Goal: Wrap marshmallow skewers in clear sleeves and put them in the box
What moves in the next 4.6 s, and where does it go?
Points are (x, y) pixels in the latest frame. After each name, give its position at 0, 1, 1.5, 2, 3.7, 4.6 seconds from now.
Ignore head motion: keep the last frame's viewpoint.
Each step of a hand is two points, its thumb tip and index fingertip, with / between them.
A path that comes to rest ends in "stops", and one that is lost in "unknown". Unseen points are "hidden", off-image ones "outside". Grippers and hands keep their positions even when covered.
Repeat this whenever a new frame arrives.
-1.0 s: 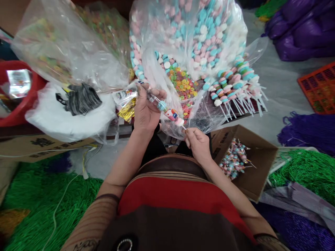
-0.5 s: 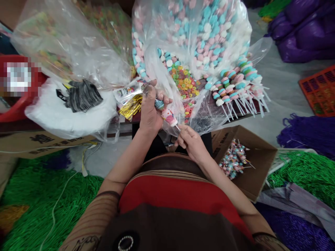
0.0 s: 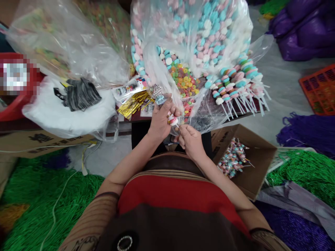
pastel marshmallow skewer: (167, 112) (163, 112) (162, 105) (169, 93) (187, 114) (142, 95)
clear printed candy sleeve: (163, 105) (162, 110) (162, 105) (170, 95) (187, 114) (142, 95)
left hand: (171, 89)/(171, 100) (147, 80)/(163, 87) (168, 87)/(168, 94) (182, 104)/(181, 105) (188, 127)/(181, 140) (145, 104)/(146, 110)
right hand: (180, 125)/(174, 130) (177, 133)/(174, 131) (173, 131)/(171, 133) (179, 124)/(178, 129) unknown

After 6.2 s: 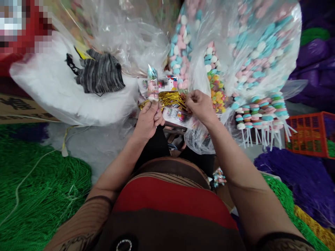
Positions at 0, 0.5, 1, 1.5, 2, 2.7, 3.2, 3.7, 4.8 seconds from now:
pastel marshmallow skewer: (153, 86) (152, 87) (150, 86) (152, 88) (154, 90) (176, 91) (177, 93) (189, 100) (186, 96)
clear printed candy sleeve: (153, 84) (152, 86) (151, 85) (152, 87) (155, 89) (176, 90) (177, 93) (189, 100) (186, 96)
gold twist tie: hidden hidden hidden hidden (182, 98) (173, 105) (174, 109) (181, 114) (182, 111)
left hand: (158, 94)/(159, 107) (160, 96)/(158, 108) (162, 101)/(158, 108) (162, 99)/(159, 107) (163, 102)/(160, 109) (175, 105)/(171, 113) (174, 102)/(169, 113) (179, 110)/(179, 124) (180, 106)/(178, 113)
right hand: (185, 96)/(183, 100) (172, 96)/(168, 100) (178, 90)/(175, 94) (177, 97)/(173, 100) (183, 91)/(184, 94) (173, 106)/(171, 110) (178, 110)/(175, 114) (178, 112)/(180, 117) (185, 112)/(182, 107)

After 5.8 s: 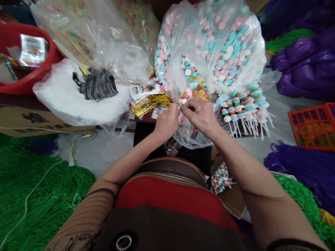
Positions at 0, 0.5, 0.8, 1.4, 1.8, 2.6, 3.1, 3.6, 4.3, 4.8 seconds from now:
pastel marshmallow skewer: (186, 96) (178, 99) (177, 106) (188, 119) (206, 173) hidden hidden hidden hidden hidden
clear printed candy sleeve: (186, 96) (178, 99) (177, 106) (188, 119) (206, 173) hidden hidden hidden hidden hidden
left hand: (179, 108)/(177, 110) (173, 93)/(177, 103) (162, 77)/(173, 108) (195, 123)/(188, 123) (207, 169)/(216, 170) (195, 138)/(197, 134) (181, 132)/(185, 131) (163, 116)/(161, 115) (162, 113)/(162, 112) (159, 107)/(160, 111)
right hand: (182, 107)/(184, 113) (185, 106)/(187, 111) (182, 120)/(183, 125) (186, 136)/(185, 139) (217, 159)/(208, 156) (259, 155)/(255, 150) (209, 130)/(204, 127) (195, 128)/(188, 124) (177, 109)/(175, 110) (177, 107)/(174, 108)

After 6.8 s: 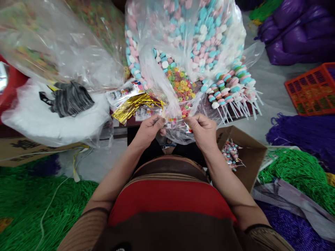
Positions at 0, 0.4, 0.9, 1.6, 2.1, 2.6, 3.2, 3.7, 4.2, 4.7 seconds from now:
clear printed candy sleeve: (175, 122) (180, 122) (183, 121) (169, 107) (169, 108) (168, 112) (168, 114) (169, 117) (169, 120) (171, 121)
pastel marshmallow skewer: hidden hidden hidden (237, 81) (212, 106) (200, 111) (202, 113) (201, 117) (197, 120) (192, 124)
left hand: (167, 119)/(163, 125) (174, 126)/(170, 129) (175, 125)/(174, 129) (160, 110)/(157, 111) (160, 109)/(157, 112) (159, 111)/(157, 114) (159, 111)/(157, 114) (160, 113)/(159, 116) stops
right hand: (185, 116)/(188, 126) (185, 117)/(194, 132) (187, 116)/(197, 131) (252, 87)/(244, 91) (239, 113)/(236, 113) (231, 118)/(227, 117) (232, 119)/(229, 119) (230, 123)/(228, 122) (225, 127)/(222, 127) (219, 131)/(214, 131)

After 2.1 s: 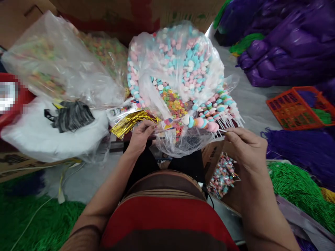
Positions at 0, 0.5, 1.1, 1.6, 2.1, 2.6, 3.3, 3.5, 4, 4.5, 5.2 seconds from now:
clear printed candy sleeve: (164, 125) (164, 129) (164, 130) (164, 133) (165, 135) (166, 136) (162, 124) (162, 120) (171, 117) (166, 121) (168, 124)
pastel marshmallow skewer: (202, 124) (191, 128) (193, 129) (193, 133) (190, 136) (186, 140) (179, 134) (176, 137) (181, 143) (179, 136) (182, 142)
left hand: (156, 126)/(154, 128) (155, 127)/(154, 130) (155, 127)/(153, 130) (156, 129)/(155, 132) (155, 130)/(154, 132) (157, 131)/(156, 134) (155, 121)/(159, 108) (171, 115)/(170, 114) (198, 144)/(187, 127) (163, 96)/(173, 98) (186, 120)/(180, 112)
right hand: (224, 131)/(222, 131) (218, 135)/(215, 134) (218, 136)/(216, 136) (218, 139)/(216, 138) (214, 143)/(212, 143) (209, 147)/(205, 146) (196, 146)/(191, 149) (186, 150)/(182, 150) (188, 156)/(182, 163) (194, 154)/(189, 153) (187, 154)/(184, 153)

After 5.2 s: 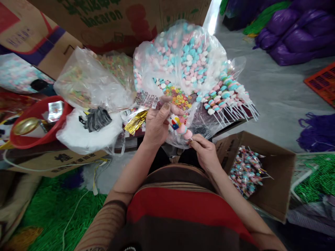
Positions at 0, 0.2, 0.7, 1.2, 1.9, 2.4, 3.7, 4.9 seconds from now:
clear printed candy sleeve: (160, 109) (162, 114) (159, 109) (169, 105) (160, 114) (159, 116) (175, 123) (173, 123)
pastel marshmallow skewer: (180, 128) (181, 129) (179, 130) (181, 128) (183, 125) (179, 127) (182, 97) (203, 96)
left hand: (171, 103)/(170, 100) (177, 114)/(177, 106) (174, 122)/(174, 99) (189, 132)/(186, 118) (151, 99)/(155, 104) (153, 100)/(157, 107) (177, 115)/(174, 119) (156, 111)/(159, 118)
right hand: (189, 141)/(188, 141) (191, 138)/(186, 138) (191, 141)/(187, 145) (191, 141)/(186, 145) (197, 138)/(194, 139) (196, 137)/(192, 144) (186, 118)/(182, 116) (196, 123)/(191, 124)

